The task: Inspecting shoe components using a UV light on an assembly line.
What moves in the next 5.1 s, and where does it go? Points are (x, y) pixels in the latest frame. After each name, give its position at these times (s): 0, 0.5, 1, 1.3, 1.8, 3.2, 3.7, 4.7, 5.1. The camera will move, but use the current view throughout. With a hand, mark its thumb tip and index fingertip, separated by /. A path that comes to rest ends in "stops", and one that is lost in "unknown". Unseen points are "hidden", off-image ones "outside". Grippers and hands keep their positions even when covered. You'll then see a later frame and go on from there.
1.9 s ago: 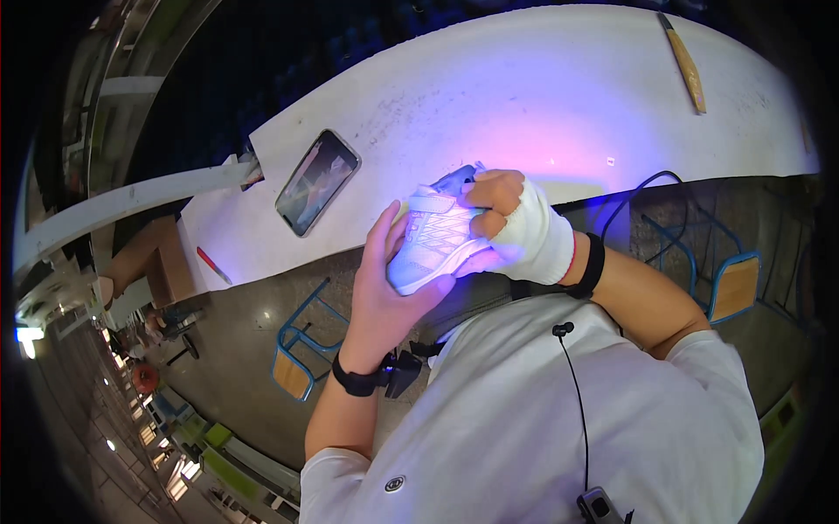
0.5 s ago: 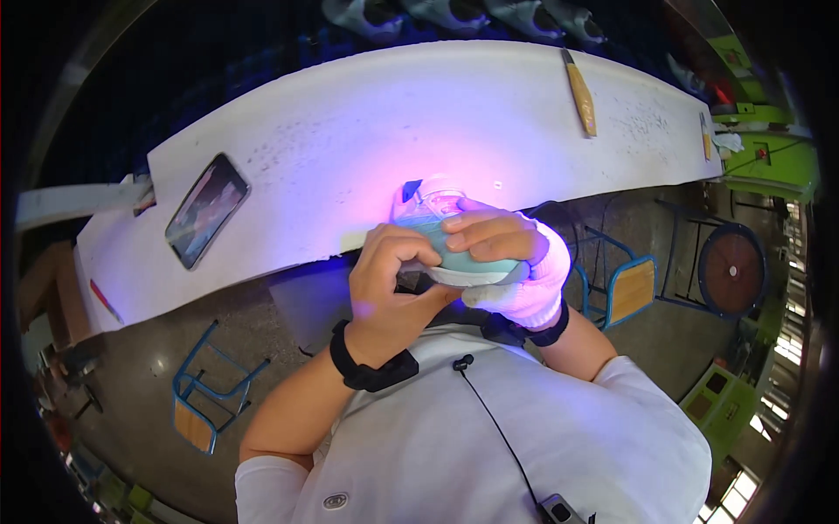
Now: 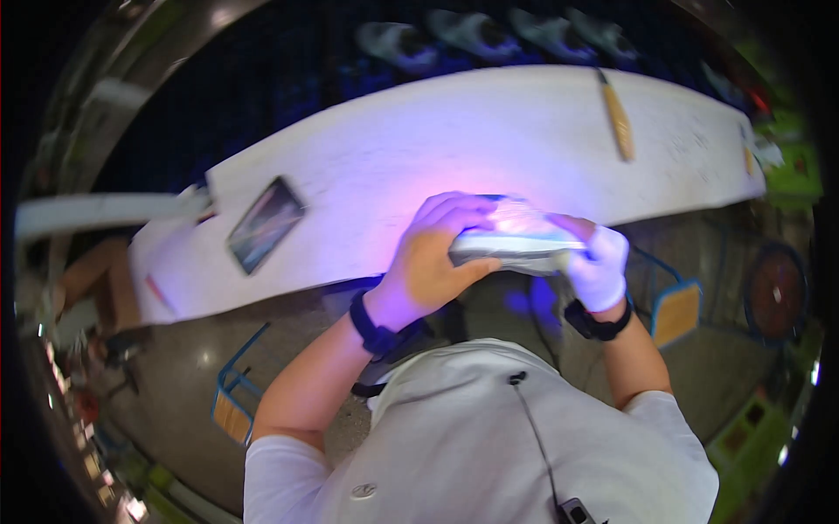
light blue child's sneaker with white sole: (511, 238) (442, 221) (429, 178) (508, 200) (447, 264) hidden hidden hidden hidden
light blue sneaker upper: (397, 46) (397, 46) (397, 46) (397, 46) (397, 46) (373, 100) (404, 189) (458, 238) (450, 259)
white and purple shoe sole: hidden hidden hidden hidden hidden hidden outside (475, 277) (462, 298)
left hand: (484, 263)/(480, 218) (475, 260)/(438, 198) (448, 200)/(428, 162) (508, 243)/(465, 169) (477, 308)/(447, 249) (366, 94)/(382, 96) (401, 187)/(384, 162) (440, 287)/(434, 277) (447, 309)/(415, 294)
right hand: (554, 243)/(552, 219) (452, 216)/(450, 169) (423, 113)/(415, 134) (526, 138)/(472, 147) (466, 286)/(473, 213) unknown

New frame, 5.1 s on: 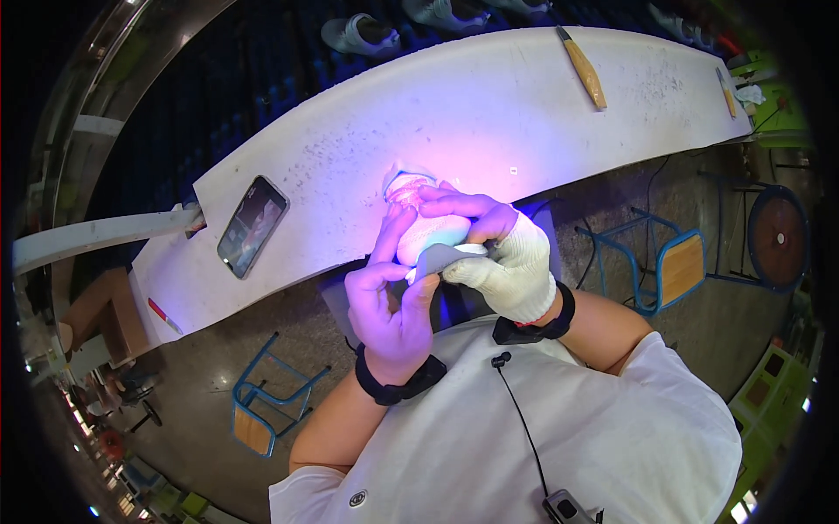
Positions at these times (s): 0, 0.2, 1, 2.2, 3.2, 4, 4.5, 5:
light blue sneaker upper: (422, 220) (417, 224) (369, 243) (440, 213) (413, 202) (415, 129) (489, 214) (449, 67)
white and purple shoe sole: (443, 261) (435, 267) (388, 281) (459, 257) (458, 184) (447, 132) (519, 223) (479, 139)
left hand: (432, 276)/(398, 265) (412, 282)/(378, 264) (388, 303)/(360, 266) (474, 263)/(443, 251) (443, 236)/(421, 153) (442, 159)/(414, 130) (478, 255)/(470, 179) (356, 172)/(293, 94)
right hand: (443, 271)/(465, 248) (439, 280)/(465, 250) (406, 282)/(414, 235) (457, 280)/(454, 213) (487, 177)/(463, 130) (399, 73)/(392, 96) (521, 223)/(463, 156) (516, 110)/outside

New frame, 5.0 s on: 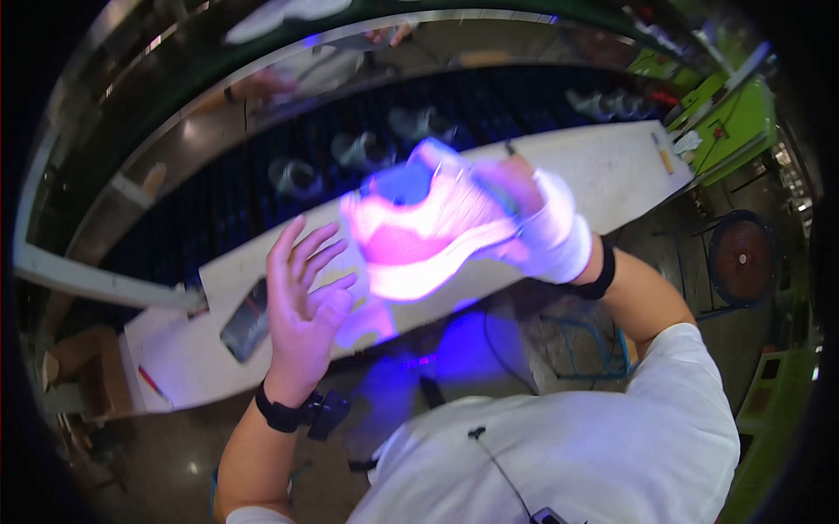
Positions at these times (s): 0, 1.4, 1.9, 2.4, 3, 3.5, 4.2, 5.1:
light blue sneaker upper: (295, 177) (360, 277) (335, 302) (406, 296) (410, 319) (409, 325) (374, 346) (363, 349)
white and purple shoe sole: hidden hidden (461, 66) (480, 306) (427, 343) (429, 355) (391, 384) (394, 368)
left hand: (358, 287)/(303, 219) (361, 316)/(340, 283) (400, 272)/(379, 262) (427, 316)/(411, 295) (426, 360)/(394, 351) (422, 372)/(387, 354) (409, 396)/(372, 371) (383, 385)/(347, 339)
right hand: (468, 238)/(476, 156) (245, 48)/(252, 33) (527, 96)/(515, 63) (495, 307)/(493, 286) (431, 342)/(445, 332) (426, 361)/(445, 335) (411, 374)/(416, 350) (398, 366)/(406, 347)

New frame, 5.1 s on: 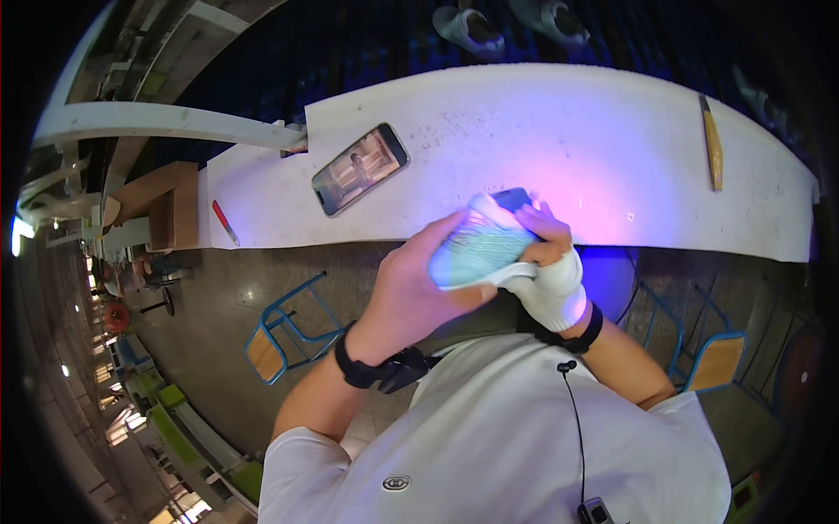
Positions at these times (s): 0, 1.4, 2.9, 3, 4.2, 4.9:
light blue sneaker upper: (481, 241) (620, 234) (582, 183) (623, 223) hidden hidden
light blue sneaker upper: (468, 30) (468, 30) (468, 30) (468, 30) (411, 35) (536, 85)
white and purple shoe sole: (505, 275) (630, 263) (602, 184) (638, 217) hidden hidden
left hand: (486, 292)/(465, 220) (599, 266)/(600, 241) (597, 220)/(556, 148) (609, 260)/(591, 196) (452, 37)/(393, 49) (516, 76)/(533, 85)
right hand: (505, 272)/(527, 257) (631, 268)/(635, 234) (596, 118)/(569, 129) (672, 168)/(613, 127) unknown

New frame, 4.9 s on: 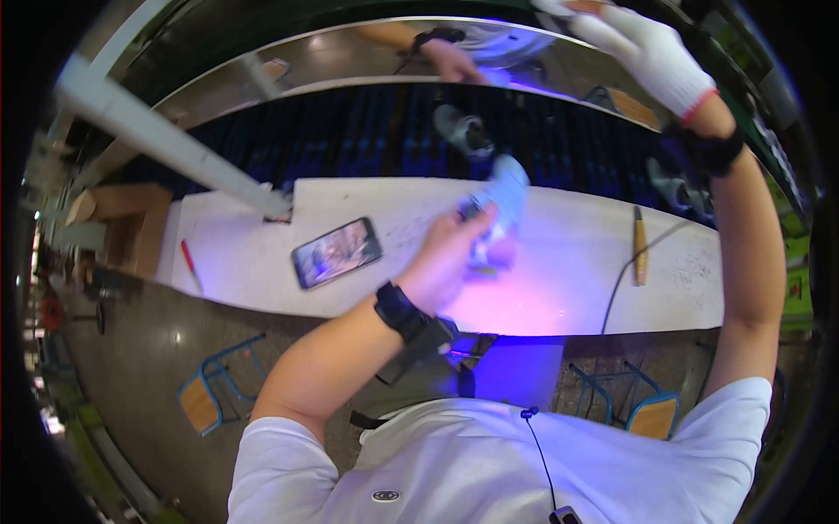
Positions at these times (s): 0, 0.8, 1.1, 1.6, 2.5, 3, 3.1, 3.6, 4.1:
light blue sneaker upper: (498, 210) (527, 303) (517, 323) (513, 338) (486, 333) (460, 337) (454, 338) (437, 338) (517, 339)
white and purple shoe sole: (557, 10) (574, 328) (537, 362) (512, 368) (494, 371) (442, 369) (437, 369) (436, 369) (520, 372)
left hand: (487, 206)/(496, 211) (529, 316)/(522, 281) (513, 346)/(517, 325) (504, 381)/(482, 358) (481, 365)/(493, 352) (449, 391)/(444, 347) (439, 384)/(437, 347) (433, 375)/(413, 316) (501, 377)/(503, 344)
right hand: (587, 33)/(584, 19) (606, 328)/(600, 317) (554, 373)/(558, 353) (514, 376)/(529, 370) (475, 378)/(511, 361) (458, 366)/(482, 340) (451, 370)/(476, 337) (443, 368)/(462, 355) (508, 405)/(536, 349)

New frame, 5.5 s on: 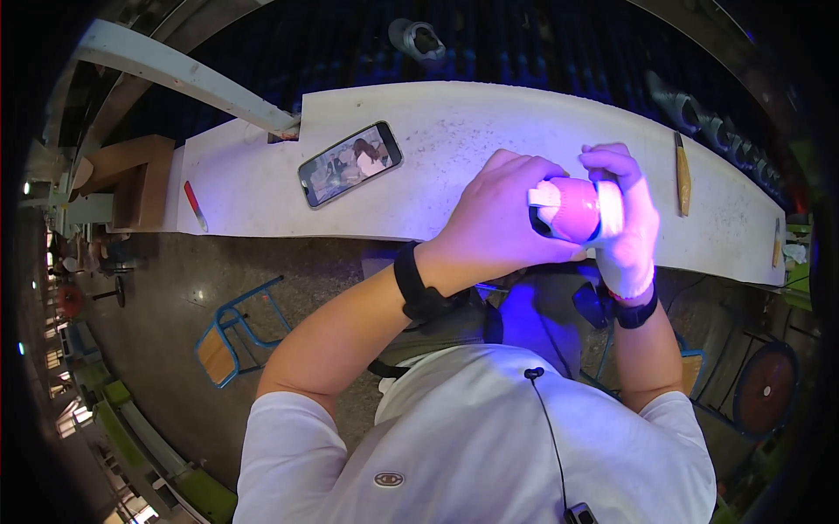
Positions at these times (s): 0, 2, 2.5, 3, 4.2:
light blue sneaker upper: (417, 41) (417, 41) (385, 32) (434, 30) (567, 173)
white and purple shoe sole: hidden hidden outside hidden (638, 247)
left hand: (566, 253)/(566, 181) (496, 333)/(494, 245) (413, 45)/(364, 36) (444, 49)/(431, 51) (571, 211)/(578, 171)

